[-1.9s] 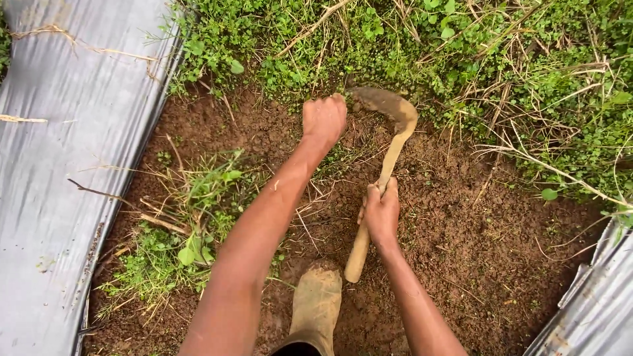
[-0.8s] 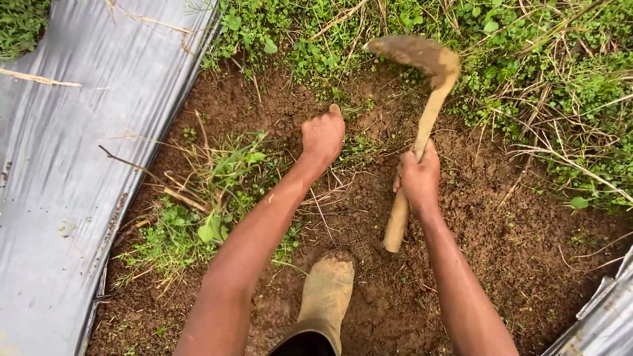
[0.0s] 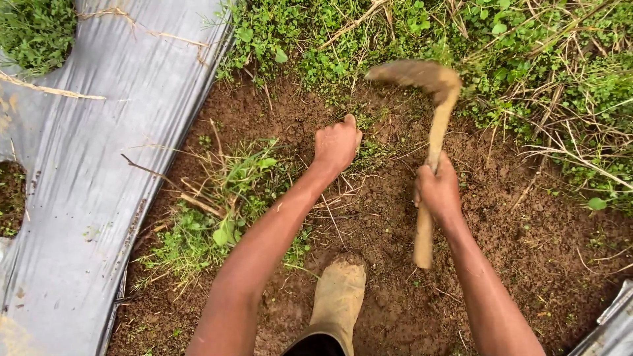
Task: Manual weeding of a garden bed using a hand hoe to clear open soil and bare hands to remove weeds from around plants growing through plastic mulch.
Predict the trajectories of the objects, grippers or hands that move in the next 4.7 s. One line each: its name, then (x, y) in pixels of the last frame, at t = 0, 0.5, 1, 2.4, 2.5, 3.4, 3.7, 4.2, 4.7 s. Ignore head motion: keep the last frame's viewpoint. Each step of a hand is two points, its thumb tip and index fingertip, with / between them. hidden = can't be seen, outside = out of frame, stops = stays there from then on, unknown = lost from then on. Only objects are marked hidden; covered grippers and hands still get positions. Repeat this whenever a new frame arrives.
curved hand hoe with wooden handle: (434, 153) (426, 159) (448, 187) (458, 191) (470, 198) (488, 237) (481, 240) (445, 235) (411, 235)
small clump of green weeds and soil: (368, 153) (365, 146) (371, 165) (372, 178) (377, 181) (347, 171) (340, 182) (273, 169) (291, 144)
left hand: (355, 134)/(349, 127) (355, 144)/(350, 135) (357, 174)/(372, 151) (384, 200)/(390, 168) (386, 199)/(392, 168) (361, 180)/(367, 171) (358, 204)/(376, 181) (313, 208)/(306, 173) (372, 168)/(390, 159)
right hand: (422, 170)/(420, 161) (418, 173)/(414, 168) (448, 207)/(449, 190) (452, 207)/(453, 188) (465, 217)/(461, 211) (471, 247)/(472, 244) (467, 252)/(466, 246) (431, 250)/(429, 242) (398, 247)/(396, 241)

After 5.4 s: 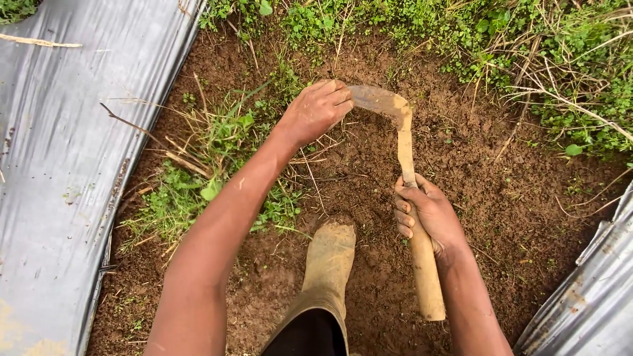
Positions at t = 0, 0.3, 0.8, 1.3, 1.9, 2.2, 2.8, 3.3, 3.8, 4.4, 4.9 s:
curved hand hoe with wooden handle: (408, 176) (442, 178) (435, 190) (463, 216) (469, 135) (469, 72) outside outside outside (436, 73) outside
small clump of green weeds and soil: (279, 93) (284, 87) (276, 79) (213, 131) hidden hidden hidden hidden hidden hidden hidden
left hand: (339, 110)/(347, 103) (294, 111)/(297, 109) (311, 91)/(304, 66) (264, 150)/(262, 121) (261, 148)/(261, 115) (264, 141)/(263, 112) (265, 139)/(269, 122) (266, 139)/(269, 125) (269, 142)/(270, 128) (351, 98)/(358, 72) (338, 60)/(338, 29)
right hand: (401, 191)/(395, 178) (426, 190)/(425, 184) (422, 203)/(420, 199) (447, 231)/(445, 229) (462, 155)/(475, 127) (473, 81)/(474, 66) outside outside outside (422, 88)/(421, 84) outside

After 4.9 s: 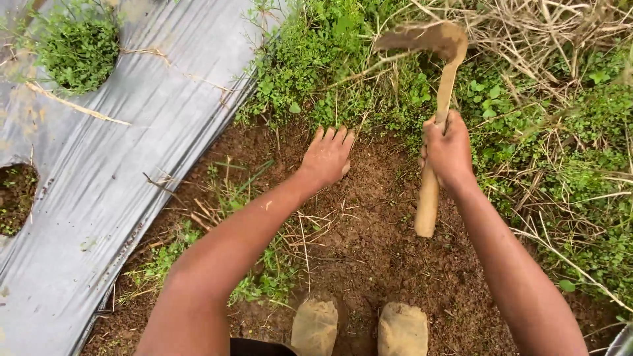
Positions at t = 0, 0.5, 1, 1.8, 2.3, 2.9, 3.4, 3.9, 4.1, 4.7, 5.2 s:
curved hand hoe with wooden handle: (442, 115) (436, 167) (409, 175) (413, 177) (410, 113) (424, 190) (480, 134) (454, 93) (450, 70) (454, 129) (431, 166)
long dry plant stalk: (381, 64) (381, 64) (381, 64) (381, 64) (381, 38) (385, 49) (383, 11) outside outside (352, 17) (352, 17)
left hand: (347, 164)/(351, 137) (351, 140)/(355, 114) (328, 128)/(311, 112) (326, 129)/(324, 122) (326, 133)/(324, 124) (363, 110)/(355, 77) (358, 74)/(347, 37) (368, 27)/outside (364, 13)/outside (366, 151)/(376, 123) (345, 122)/(335, 108)
right hand: (430, 127)/(429, 122) (419, 178)/(420, 172) (391, 188)/(391, 180) (399, 188)/(399, 182) (397, 124)/(402, 114) (407, 195)/(408, 195) (463, 139)/(466, 138) (440, 103)/(442, 101) (437, 79)/(436, 75) (438, 131)/(436, 129) (411, 172)/(414, 166)

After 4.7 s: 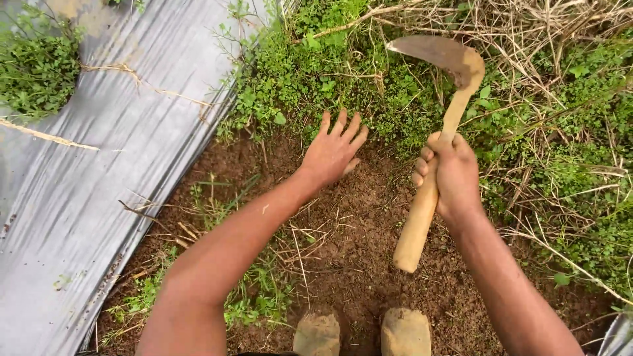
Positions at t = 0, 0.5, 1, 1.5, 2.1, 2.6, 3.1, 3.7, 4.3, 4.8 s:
curved hand hoe with wooden handle: (447, 136) (426, 174) (401, 181) (392, 199) (403, 167) (397, 168) (419, 184) (433, 184) (443, 191) (425, 184)
tuft of thin green weeds: hidden hidden hidden (340, 121) (334, 133) (340, 137) (347, 133) (361, 134) (353, 137) (344, 133)
left hand: (357, 161)/(365, 131) (332, 130)/(321, 116) (331, 133)/(320, 130) (327, 145)/(321, 139) (318, 149)/(309, 133) (323, 156)/(320, 146) (341, 155)/(341, 124) (352, 145)/(345, 135) (338, 151)/(334, 147) (338, 148)/(321, 134)
right hand: (432, 140)/(429, 137) (406, 181)/(408, 175) (386, 188)/(383, 186) (384, 206)/(379, 207) (391, 176)/(387, 174) (386, 174)/(382, 174) (408, 190)/(405, 191) (422, 189)/(417, 189) (428, 197)/(423, 197) (412, 190)/(407, 189)

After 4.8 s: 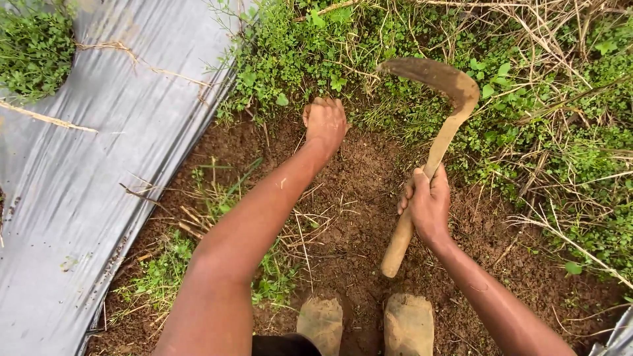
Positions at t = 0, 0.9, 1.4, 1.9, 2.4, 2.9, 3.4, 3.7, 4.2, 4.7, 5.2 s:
curved hand hoe with wooden handle: (432, 166) (414, 191) (436, 139) (423, 170) (410, 181) (393, 187) (389, 177) (401, 156) (389, 186) (395, 192) (383, 222)
tuft of thin green weeds: (348, 114) (345, 122) (333, 131) (327, 141) (334, 134) (331, 137) (313, 143) (316, 145) (322, 156) (328, 167) (309, 204)
left hand: (342, 130)/(325, 115) (339, 126)/(327, 124) (323, 136)/(313, 135) (331, 150)/(312, 130) (326, 143)/(321, 137) (326, 141)/(317, 138) (310, 156)/(288, 138) (311, 160)/(298, 149) (314, 162)/(311, 149) (321, 178)/(315, 160) (304, 208)/(290, 199)
right hand: (418, 173)/(413, 172) (409, 201)/(401, 201) (424, 146)/(419, 144) (410, 178)/(404, 178) (399, 188)/(392, 187) (386, 194)/(380, 196) (388, 186)/(383, 186) (393, 165)/(385, 165) (389, 197)/(386, 194) (394, 201)/(388, 203) (391, 241)/(392, 228)

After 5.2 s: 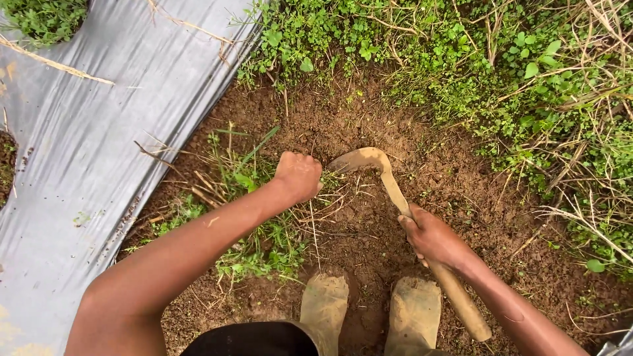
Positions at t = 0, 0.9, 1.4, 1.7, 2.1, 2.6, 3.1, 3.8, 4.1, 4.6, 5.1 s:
curved hand hoe with wooden handle: (402, 206) (474, 168) (489, 151) (454, 172) (459, 173) (456, 174) (458, 175) (461, 174) (459, 176) (461, 176) (466, 182)
tuft of thin green weeds: (326, 182) (314, 185) stops
left hand: (321, 186)/(306, 176) (342, 146)/(325, 161) (360, 108)/(359, 110) (359, 115)/(356, 117) (298, 166)/(289, 161) (355, 128)/(336, 116) (348, 121)/(345, 128) (347, 128)/(348, 134) (355, 136)/(345, 135) (356, 135)/(346, 136) (318, 150)/(305, 153)
right hand: (410, 226)/(410, 213) (467, 177)/(462, 185) (479, 156)/(474, 165) (448, 180)/(440, 181) (451, 180)/(446, 178) (448, 180)/(443, 179) (449, 181)/(445, 180) (452, 180)/(448, 180) (450, 183)/(446, 182) (451, 184)/(447, 184) (457, 189)/(453, 189)

